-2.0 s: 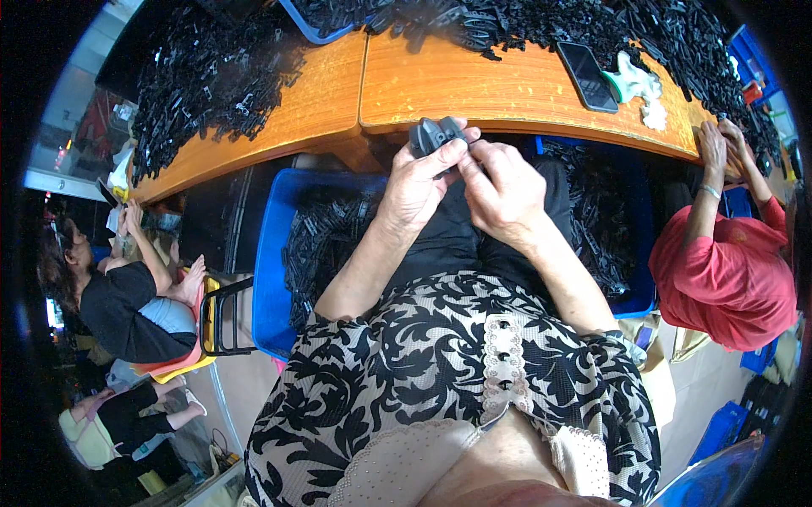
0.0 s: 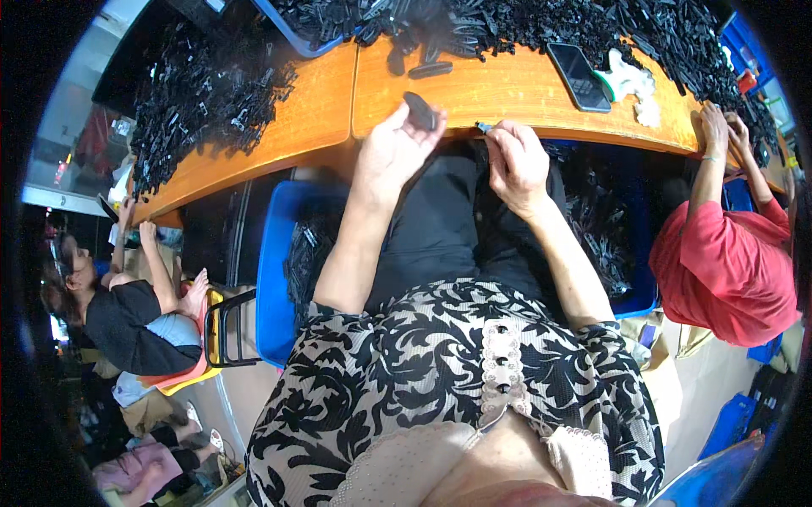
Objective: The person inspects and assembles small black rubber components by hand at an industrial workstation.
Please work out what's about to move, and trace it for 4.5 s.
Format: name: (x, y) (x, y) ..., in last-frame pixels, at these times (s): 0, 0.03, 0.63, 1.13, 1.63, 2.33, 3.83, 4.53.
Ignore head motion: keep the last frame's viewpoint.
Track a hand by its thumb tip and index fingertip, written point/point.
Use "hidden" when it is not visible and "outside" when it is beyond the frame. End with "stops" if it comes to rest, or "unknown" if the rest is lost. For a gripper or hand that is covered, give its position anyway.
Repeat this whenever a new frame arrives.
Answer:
black oval rubber part: (420, 110) (422, 118) (451, 141) (441, 179) (445, 168) hidden (408, 143) (418, 149)
black oval rubber part: hidden hidden hidden hidden hidden (412, 65) (432, 135) (449, 148)
small black clip: (483, 127) (482, 131) (467, 133) hidden hidden hidden hidden hidden
small black clip: hidden hidden hidden hidden hidden hidden (485, 115) (469, 140)
left hand: (402, 102)/(414, 100) (404, 107)/(418, 104) (437, 138)/(463, 123) (440, 154)/(460, 163) (433, 146)/(459, 155) (428, 74)/(425, 64) (417, 131)/(430, 119) (436, 150)/(443, 129)
right hand: (491, 139)/(493, 131) (490, 142)/(491, 134) (474, 149)/(478, 140) (472, 177)/(462, 168) (473, 146)/(459, 134) (495, 62)/(504, 58) (488, 117)/(488, 111) (472, 160)/(475, 147)

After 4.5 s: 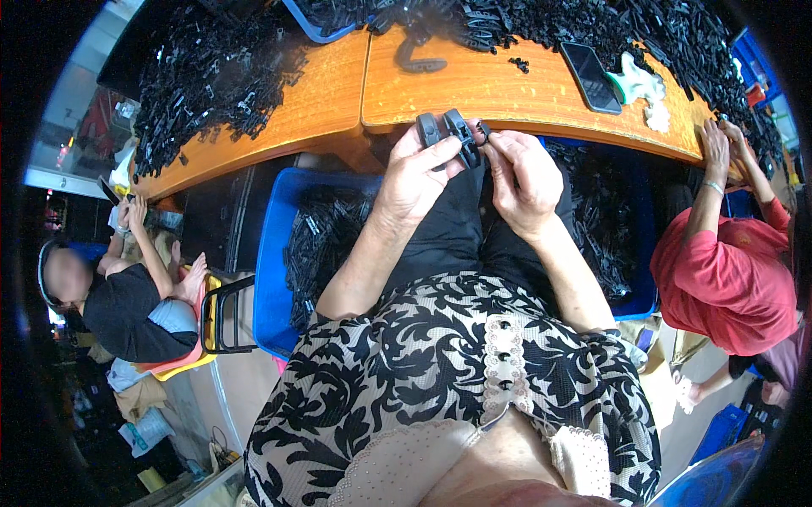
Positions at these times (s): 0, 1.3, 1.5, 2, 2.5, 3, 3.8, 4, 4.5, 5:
black oval rubber part: (430, 137) (446, 153) (446, 143) (425, 123) (405, 106) (427, 140) (401, 145) (362, 114) (387, 113) (412, 113)
black oval rubber part: (462, 137) (470, 155) (461, 145) (440, 124) (419, 106) (441, 139) (414, 147) (372, 110) hidden hidden
black oval rubber part: (425, 65) (425, 65) (425, 65) (428, 62) (440, 91) (467, 126) (431, 136) (392, 109) hidden hidden
small black clip: hidden hidden hidden hidden hidden (511, 81) (511, 81) (511, 81) (499, 83) (492, 100)
left hand: (449, 138)/(456, 118) (467, 170)/(473, 155) (469, 156)/(471, 141) (429, 71)/(417, 58) (437, 99)/(437, 90) (453, 131)/(463, 118) (429, 134)/(434, 132) (398, 99)/(399, 100) (401, 43)/(401, 41) (438, 110)/(448, 93)
right hand: (485, 151)/(489, 137) (475, 161)/(475, 142) (478, 137)/(475, 125) (518, 71)/(525, 73) (530, 81)/(532, 73) (490, 136)/(490, 124) (448, 182)/(439, 159) (488, 121)/(488, 109) (501, 85)/(510, 84) (496, 115)/(502, 112)

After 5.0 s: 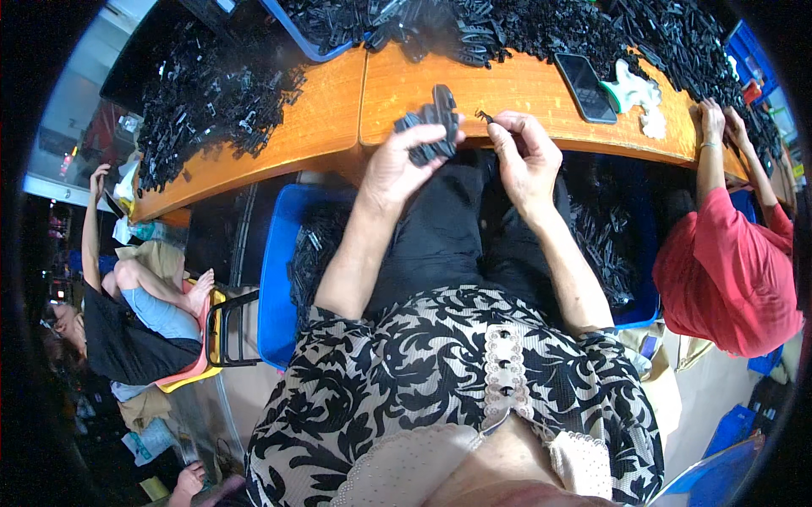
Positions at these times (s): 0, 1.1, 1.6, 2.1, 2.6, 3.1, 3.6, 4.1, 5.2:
black oval rubber part: (407, 132) (424, 163) (408, 166) (403, 177) (413, 183) (348, 232) hidden hidden hidden
black oval rubber part: (445, 117) (465, 157) (457, 156) (444, 168) (455, 177) hidden hidden hidden hidden
small black clip: (485, 117) (486, 147) hidden hidden hidden hidden hidden hidden hidden
left hand: (433, 128)/(443, 110) (452, 173)/(465, 145) (442, 167)/(452, 152) (440, 179)/(435, 177) (448, 200)/(455, 184) (359, 247)/(348, 226) (438, 60)/(438, 39) (451, 59)/(447, 37) (434, 114)/(432, 101)
right hand: (490, 130)/(495, 128) (488, 165)/(496, 156) (468, 188)/(469, 168) (446, 205)/(446, 186) (450, 177)/(452, 164) (479, 132)/(482, 124) (496, 68)/(496, 59) (505, 89)/(509, 83) (511, 98)/(507, 80)

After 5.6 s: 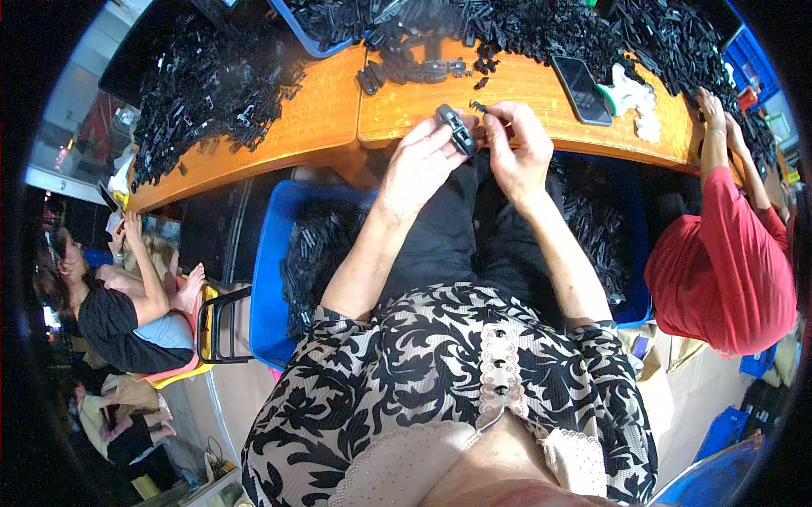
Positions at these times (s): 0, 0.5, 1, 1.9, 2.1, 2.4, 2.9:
black oval rubber part: (455, 131) (459, 132) (430, 127) (420, 129) (429, 154) (435, 160) (432, 163)
black oval rubber part: hidden hidden hidden (453, 121) (459, 140) (468, 143) (459, 159)
left hand: (440, 125)/(455, 112) (447, 134)/(464, 120) (435, 122)/(444, 122) (442, 114)/(446, 108) (445, 133)/(456, 121) (454, 143)/(468, 125) (449, 139)/(460, 141)
right hand: (490, 117)/(493, 110) (476, 151)/(476, 143) (464, 163)/(451, 147) (506, 123)/(500, 114) (497, 137)/(500, 128) (479, 159)/(483, 150) (482, 168)/(476, 159)

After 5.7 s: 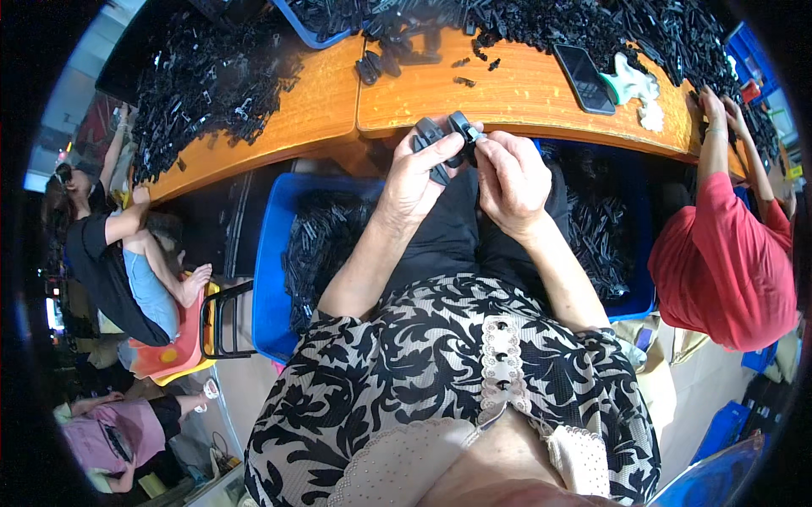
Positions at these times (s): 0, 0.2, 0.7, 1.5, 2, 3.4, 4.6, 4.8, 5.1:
black oval rubber part: (428, 150) (424, 151) (431, 170) (334, 210) hidden hidden hidden hidden hidden
black oval rubber part: (464, 133) (459, 140) (446, 160) hidden hidden hidden hidden hidden hidden
black oval rubber part: hidden hidden hidden hidden hidden (437, 146) (382, 129) (427, 161) (429, 158)
black oval rubber part: hidden hidden hidden hidden hidden hidden (401, 106) (447, 134) (456, 137)
small black clip: (494, 63) (494, 63) (494, 63) (494, 63) (494, 63) (494, 63) (481, 103) (462, 125) hidden
left hand: (451, 136)/(458, 119) (445, 133)/(455, 123) (449, 144)/(461, 148) (353, 216)/(341, 190) (417, 62)/(412, 45) (440, 149)/(453, 139) (383, 100)/(399, 90) (429, 131)/(445, 112) (446, 143)/(463, 123)
right hand: (482, 152)/(485, 139) (485, 150)/(487, 141) (485, 171)/(472, 162) (473, 103)/(477, 91) (469, 94)/(473, 95) (453, 195)/(446, 169) (483, 112)/(496, 108) (472, 133)/(483, 130) (477, 157)/(474, 141)

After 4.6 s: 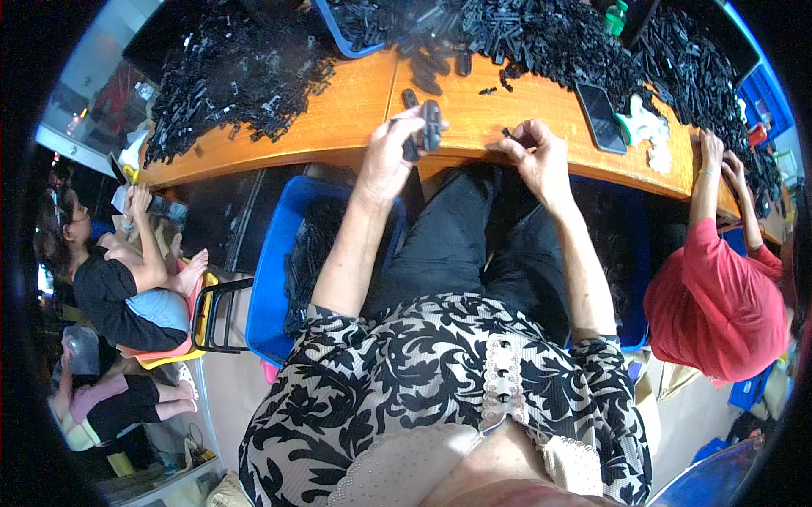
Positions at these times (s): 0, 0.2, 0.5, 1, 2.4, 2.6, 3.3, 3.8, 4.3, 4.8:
black oval rubber part: (411, 144) (451, 181) (455, 179) (448, 187) (405, 136) (437, 168) (463, 188) (461, 191) (440, 173) hidden
black oval rubber part: (431, 125) (473, 158) (483, 162) (476, 175) hidden hidden hidden hidden hidden hidden
black oval rubber part: (410, 99) (410, 99) (410, 99) (410, 99) (428, 134) (466, 176) (502, 189) (499, 183) (463, 173) hidden
small black clip: (507, 133) (493, 152) hidden hidden hidden hidden hidden hidden hidden hidden
left hand: (416, 117)/(431, 109) (457, 153)/(473, 137) (473, 167)/(490, 150) (473, 183)/(483, 166) (415, 141)/(412, 127) (453, 180)/(459, 163) (492, 193)/(492, 161) (488, 193)/(490, 160) (463, 179)/(463, 163) (378, 163)/(367, 142)
right hand: (507, 141)/(519, 139) (498, 161)/(509, 159) (501, 184)/(501, 168) (496, 205)/(492, 189) (505, 106)/(509, 104) (498, 125)/(502, 126) (523, 196)/(533, 189) (513, 204)/(520, 197) (471, 220)/(471, 196) (494, 105)/(490, 88)

